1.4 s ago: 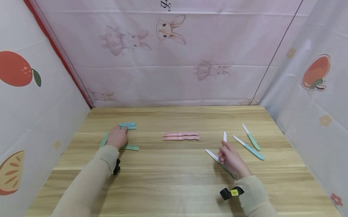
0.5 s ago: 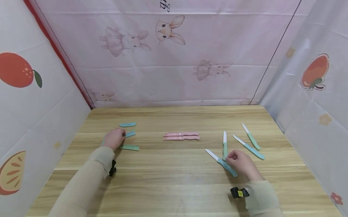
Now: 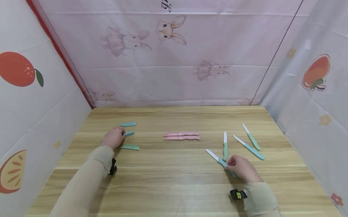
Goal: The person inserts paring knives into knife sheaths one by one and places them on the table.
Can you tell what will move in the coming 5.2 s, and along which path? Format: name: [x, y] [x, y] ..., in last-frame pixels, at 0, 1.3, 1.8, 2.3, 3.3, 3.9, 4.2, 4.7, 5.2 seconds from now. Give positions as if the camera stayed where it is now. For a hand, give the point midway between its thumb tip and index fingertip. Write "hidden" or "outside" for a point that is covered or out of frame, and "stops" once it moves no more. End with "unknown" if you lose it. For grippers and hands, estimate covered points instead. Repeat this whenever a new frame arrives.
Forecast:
blue knife sheath: [127, 134] [143, 135] [156, 140] [170, 146] [172, 149] stops
blue-handled paring knife: [221, 162] [220, 152] [217, 147] [207, 144] [200, 149] [198, 148] [197, 148] [196, 149] [195, 150]
left hand: [123, 136] [140, 134] [153, 139] [166, 144] [170, 145] stops
right hand: [224, 167] [221, 150] [222, 141] [217, 141] [210, 145] [207, 145] [206, 145] stops

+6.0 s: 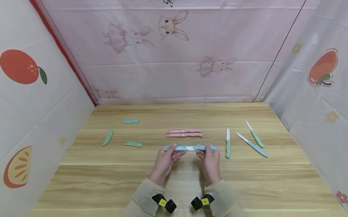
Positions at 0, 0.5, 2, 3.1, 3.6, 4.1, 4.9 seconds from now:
blue knife sheath: [177, 148] [177, 148] [180, 148] [180, 137] [176, 135] [175, 140] [175, 140]
blue-handled paring knife: [196, 148] [195, 148] [194, 149] [193, 137] [187, 134] [185, 140] [185, 140]
left hand: [175, 144] [176, 144] [179, 145] [167, 137] [163, 137] [163, 144] [157, 136]
right hand: [205, 145] [205, 145] [204, 145] [209, 136] [201, 138] [198, 144] [198, 144]

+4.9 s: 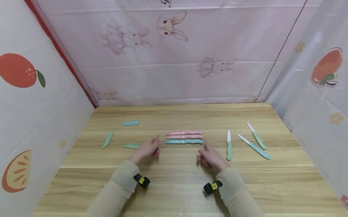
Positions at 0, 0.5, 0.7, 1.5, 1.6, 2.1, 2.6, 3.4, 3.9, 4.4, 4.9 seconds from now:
blue knife sheath: [130, 123] [133, 123] [133, 123] [134, 125] [134, 126] [134, 129] [133, 130] [145, 129] [160, 144] [168, 149] [172, 148]
blue-handled paring knife: [253, 146] [253, 146] [253, 146] [253, 146] [253, 146] [253, 146] [250, 147] [255, 134] [236, 141] [213, 144] [205, 145]
left hand: [157, 138] [132, 119] [131, 122] [132, 127] [132, 129] [131, 131] [129, 134] [146, 130] [158, 144] [165, 145] [169, 144]
right hand: [198, 146] [202, 148] [206, 148] [226, 145] [232, 143] [256, 149] [253, 155] [256, 136] [245, 137] [223, 139] [214, 140]

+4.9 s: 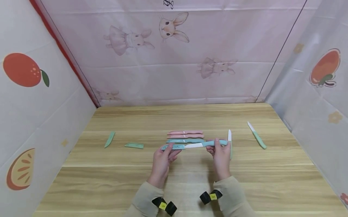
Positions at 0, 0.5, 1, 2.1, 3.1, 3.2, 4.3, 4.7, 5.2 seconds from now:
blue-handled paring knife: [206, 144] [204, 147] [203, 148] [199, 148] [197, 148] [197, 148] [195, 149] stops
right hand: [215, 139] [213, 143] [213, 143] [209, 145] [206, 145] stops

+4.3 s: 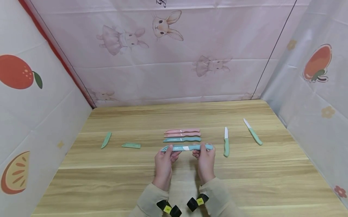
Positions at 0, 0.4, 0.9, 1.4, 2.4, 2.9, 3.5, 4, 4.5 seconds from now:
blue knife sheath: [173, 148] [174, 148] [174, 149] [175, 149] [173, 136] [172, 145] stops
blue-handled paring knife: [191, 148] [191, 148] [191, 148] [190, 149] [185, 135] [183, 144] stops
left hand: [170, 145] [171, 145] [172, 145] [173, 146] [161, 140] [163, 149] [163, 150] [160, 151] [126, 133]

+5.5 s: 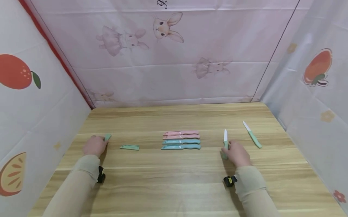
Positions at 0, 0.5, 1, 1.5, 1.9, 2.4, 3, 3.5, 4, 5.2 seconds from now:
green knife sheath: [107, 139] [104, 137] [113, 131] [135, 138] [152, 146] [167, 149] [170, 150] stops
green-handled paring knife: [226, 144] [223, 143] [227, 138] [226, 138] [223, 143] [205, 145] [202, 147] [200, 148] [199, 148] [197, 148]
left hand: [105, 140] [100, 142] [114, 131] [133, 138] [150, 143] [165, 145] [169, 145] stops
right hand: [222, 148] [222, 151] [226, 145] [232, 136] [231, 139] [216, 141] [212, 142] [210, 144] [209, 144] [206, 145]

